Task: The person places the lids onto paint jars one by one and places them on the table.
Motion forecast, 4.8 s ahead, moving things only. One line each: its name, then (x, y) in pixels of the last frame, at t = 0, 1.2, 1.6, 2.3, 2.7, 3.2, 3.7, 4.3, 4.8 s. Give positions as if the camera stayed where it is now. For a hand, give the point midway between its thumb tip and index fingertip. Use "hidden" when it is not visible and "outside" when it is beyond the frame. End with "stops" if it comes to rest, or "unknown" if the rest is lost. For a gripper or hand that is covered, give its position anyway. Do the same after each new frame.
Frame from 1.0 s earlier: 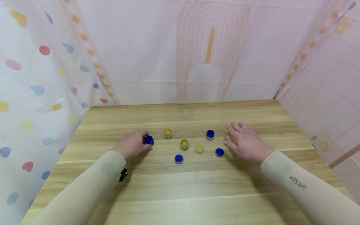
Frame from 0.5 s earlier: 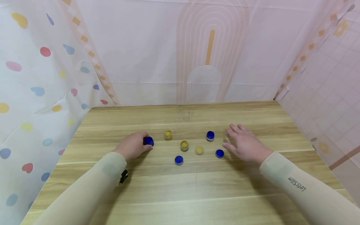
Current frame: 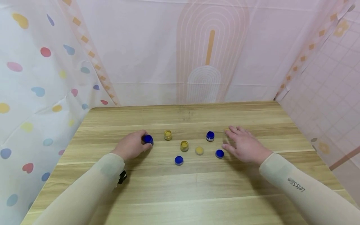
small blue paint jar: (148, 140) (171, 147) (175, 148) (185, 150) (189, 155) stops
blue jar lid: (219, 154) (220, 154) (219, 154) (197, 146) (190, 151) stops
left hand: (142, 142) (165, 150) (169, 151) (178, 153) (181, 154) stops
right hand: (215, 138) (208, 155) (208, 155) (187, 147) (180, 151) (180, 152) (180, 151) stops

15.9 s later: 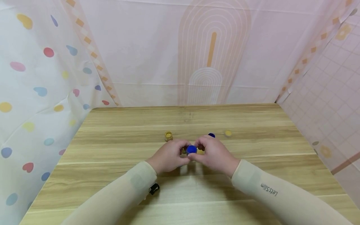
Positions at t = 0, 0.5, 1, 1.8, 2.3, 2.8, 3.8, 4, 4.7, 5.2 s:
small blue paint jar: (191, 154) (190, 153) (191, 154) (191, 153) (191, 154) (191, 153) (193, 150) (202, 146) (236, 144) (238, 147)
blue jar lid: (192, 149) (191, 149) (191, 149) (192, 149) (191, 149) (191, 150) (195, 147) (203, 142) (238, 141) (239, 144)
left hand: (183, 155) (183, 154) (183, 155) (183, 154) (184, 153) (184, 153) (184, 151) (180, 148) (159, 140) (156, 138)
right hand: (183, 153) (182, 151) (182, 153) (183, 153) (182, 151) (182, 152) (185, 149) (192, 146) (226, 143) (227, 145)

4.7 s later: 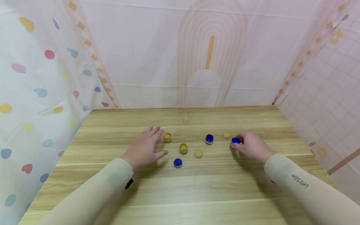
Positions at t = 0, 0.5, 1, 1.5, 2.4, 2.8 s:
right hand: (224, 143) (226, 146) (226, 146) (224, 138) (220, 140) (220, 135)

